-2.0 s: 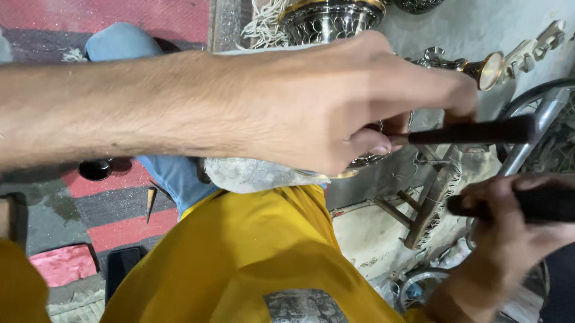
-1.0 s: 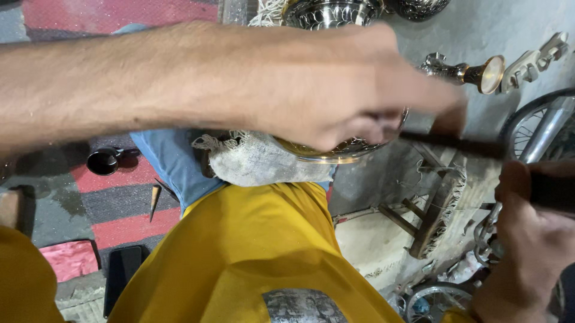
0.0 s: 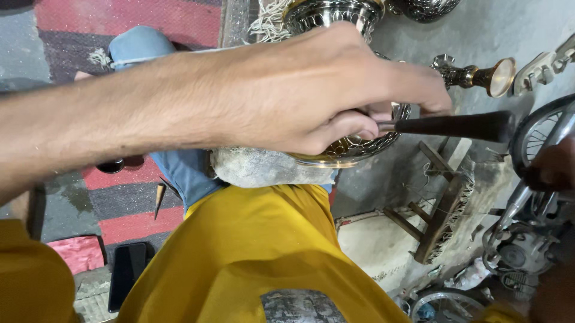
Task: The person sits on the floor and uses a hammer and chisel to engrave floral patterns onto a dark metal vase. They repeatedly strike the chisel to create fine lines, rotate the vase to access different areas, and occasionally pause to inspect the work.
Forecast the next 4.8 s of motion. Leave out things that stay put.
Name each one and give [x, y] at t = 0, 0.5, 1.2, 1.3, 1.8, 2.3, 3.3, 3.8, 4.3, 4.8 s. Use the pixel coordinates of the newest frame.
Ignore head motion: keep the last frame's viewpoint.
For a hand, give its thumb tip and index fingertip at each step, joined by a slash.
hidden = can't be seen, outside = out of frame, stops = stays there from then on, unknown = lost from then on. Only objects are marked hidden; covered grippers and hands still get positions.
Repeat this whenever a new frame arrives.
dark-handled engraving chisel: [440, 126] [428, 113] [429, 170] [427, 165] [435, 167] [417, 199] [125, 72] outside [359, 52] [487, 111]
dark wooden hammer stick: [553, 175] [545, 80] [536, 222] [529, 211] [547, 207] [529, 250] [341, 171] hidden hidden hidden
knotted white rope loop: [121, 62] [121, 62] hidden hidden hidden hidden [213, 50] outside [412, 75] [218, 180]
left hand: [375, 128]/[436, 105] [369, 126]/[420, 91] [380, 166]/[468, 167] [375, 165]/[465, 159] [388, 155]/[470, 152] [375, 164]/[436, 159] [153, 44]/[153, 44] outside [363, 96]/[378, 83] [244, 213]/[210, 198]
right hand: [539, 145]/[534, 159] [511, 117]/[514, 120] [487, 185]/[533, 184] [487, 182]/[522, 181] [499, 196]/[515, 187] [477, 188]/[503, 195] [336, 158]/[343, 157] [384, 145]/[395, 142] [355, 190]/[442, 126] [531, 104]/[515, 84]

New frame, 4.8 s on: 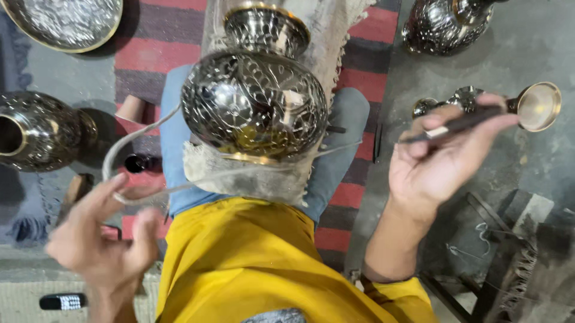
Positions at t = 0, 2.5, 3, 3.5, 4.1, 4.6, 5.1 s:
round dark engraved metal vase: [255, 97] hidden hidden hidden [240, 82] stops
dark-handled engraving chisel: [454, 127] [344, 154] [350, 154] [347, 135] [360, 115] [354, 109] [350, 106]
knotted white rope loop: [121, 153] hidden hidden [125, 96] stops
right hand: [507, 116]/[483, 93] [304, 134]/[304, 121] [313, 132]/[318, 121] [314, 119]/[318, 114] [317, 140]/[301, 109] [309, 131]/[290, 112] [322, 134]/[288, 105]

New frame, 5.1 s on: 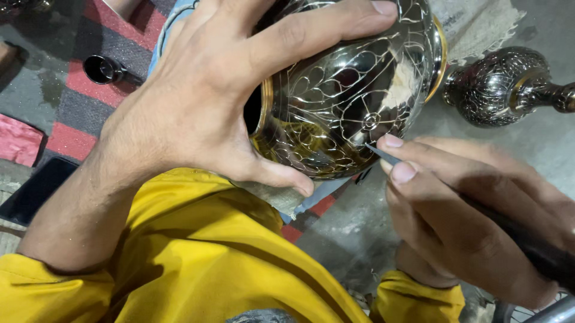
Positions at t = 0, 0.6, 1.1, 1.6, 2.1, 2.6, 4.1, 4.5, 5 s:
round dark engraved metal vase: [343, 88] [344, 84] [344, 87] [347, 84] [343, 81] [332, 84] stops
dark-handled engraving chisel: [474, 208] [483, 208] [462, 224] [458, 221] [466, 213] [435, 219] [434, 230] [469, 226] [469, 231]
left hand: [293, 186]/[346, 28] [290, 176]/[346, 22] [291, 179]/[345, 19] [296, 184]/[353, 21] [304, 187]/[355, 22] [303, 203]/[331, 94] [304, 206]/[348, 108] [309, 211]/[349, 105] [300, 210]/[353, 107]
right hand: [399, 199]/[397, 160] [369, 162]/[384, 143] [383, 179]/[407, 171] [376, 178]/[396, 170] [373, 193]/[387, 167] [387, 169]/[410, 172] [390, 176]/[412, 178] [392, 175]/[418, 170] [383, 179]/[390, 179]

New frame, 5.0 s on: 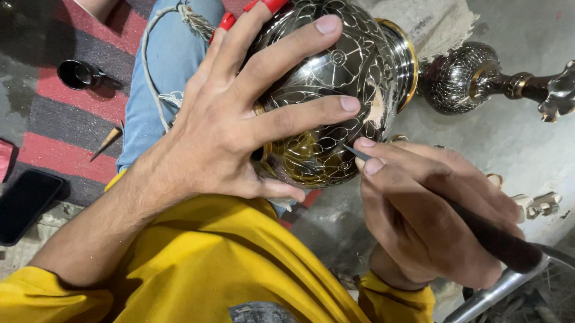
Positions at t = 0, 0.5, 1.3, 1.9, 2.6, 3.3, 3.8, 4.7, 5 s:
round dark engraved metal vase: [323, 92] [321, 90] [325, 94] [324, 91] [324, 93] [323, 91] [325, 92] [311, 100] [310, 115]
dark-handled engraving chisel: [442, 203] [456, 188] [462, 190] [444, 189] [449, 196] [433, 203] [438, 194] [417, 123] [416, 186]
left hand: [300, 200]/[345, 108] [295, 200]/[343, 106] [298, 200]/[342, 103] [301, 199]/[335, 110] [305, 201]/[333, 108] [303, 199]/[336, 110] [302, 200]/[336, 104] [291, 173]/[274, 17] [306, 205]/[288, 94]
right hand: [371, 167]/[379, 167] [374, 182]/[375, 162] [375, 167]/[384, 163] [375, 157]/[390, 151] [358, 169]/[373, 166] [375, 148]/[382, 148] [364, 166]/[371, 161] [404, 115]/[421, 115] [387, 157]/[416, 166]

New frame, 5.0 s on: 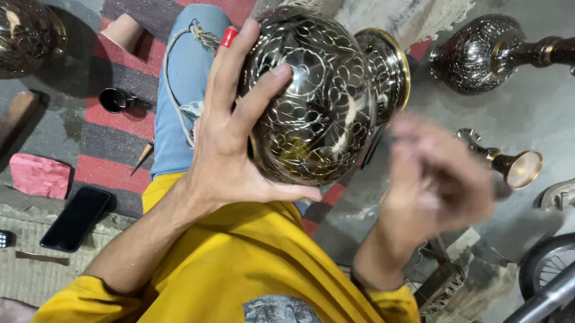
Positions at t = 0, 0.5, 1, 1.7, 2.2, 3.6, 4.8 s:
round dark engraved metal vase: [313, 94] [321, 105] [326, 110] [334, 97] [377, 34] outside hidden
dark-handled engraving chisel: [445, 161] [413, 202] [421, 214] [433, 204] [566, 149] outside hidden
left hand: [322, 194]/[284, 72] [324, 203]/[294, 87] [328, 207]/[298, 93] [338, 199]/[311, 74] [369, 172]/outside unknown
right hand: [407, 133]/[442, 138] [375, 173]/[404, 182] [379, 178]/[411, 181] [392, 168]/[423, 173] [448, 127]/[489, 104] outside unknown

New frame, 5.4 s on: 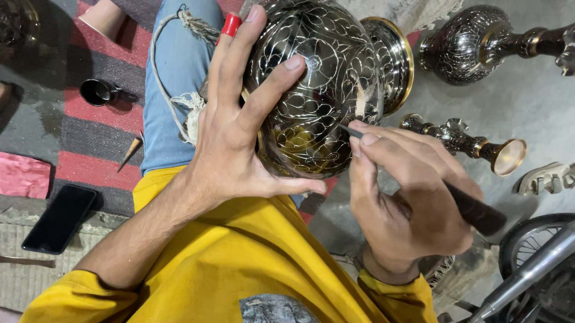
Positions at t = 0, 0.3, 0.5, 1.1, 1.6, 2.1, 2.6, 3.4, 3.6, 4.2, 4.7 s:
dark-handled engraving chisel: [422, 175] [425, 174] [434, 170] [426, 116] [411, 226] [394, 233] [403, 227] [419, 217] [430, 213] [439, 212] [432, 217]
left hand: [322, 186]/[297, 63] [323, 185]/[299, 57] [311, 194]/[303, 48] [286, 184]/[288, 6] [313, 212]/[315, 76] [310, 206]/[309, 83] stops
right hand: [362, 131]/[370, 135] [359, 135]/[367, 134] [361, 138]/[373, 136] [412, 116]/[446, 113] [354, 185]/[374, 186] [353, 175]/[363, 178] [354, 175]/[372, 175] [362, 172]/[374, 174] [369, 168]/[379, 173] [364, 170]/[375, 177] [355, 177]/[364, 175]

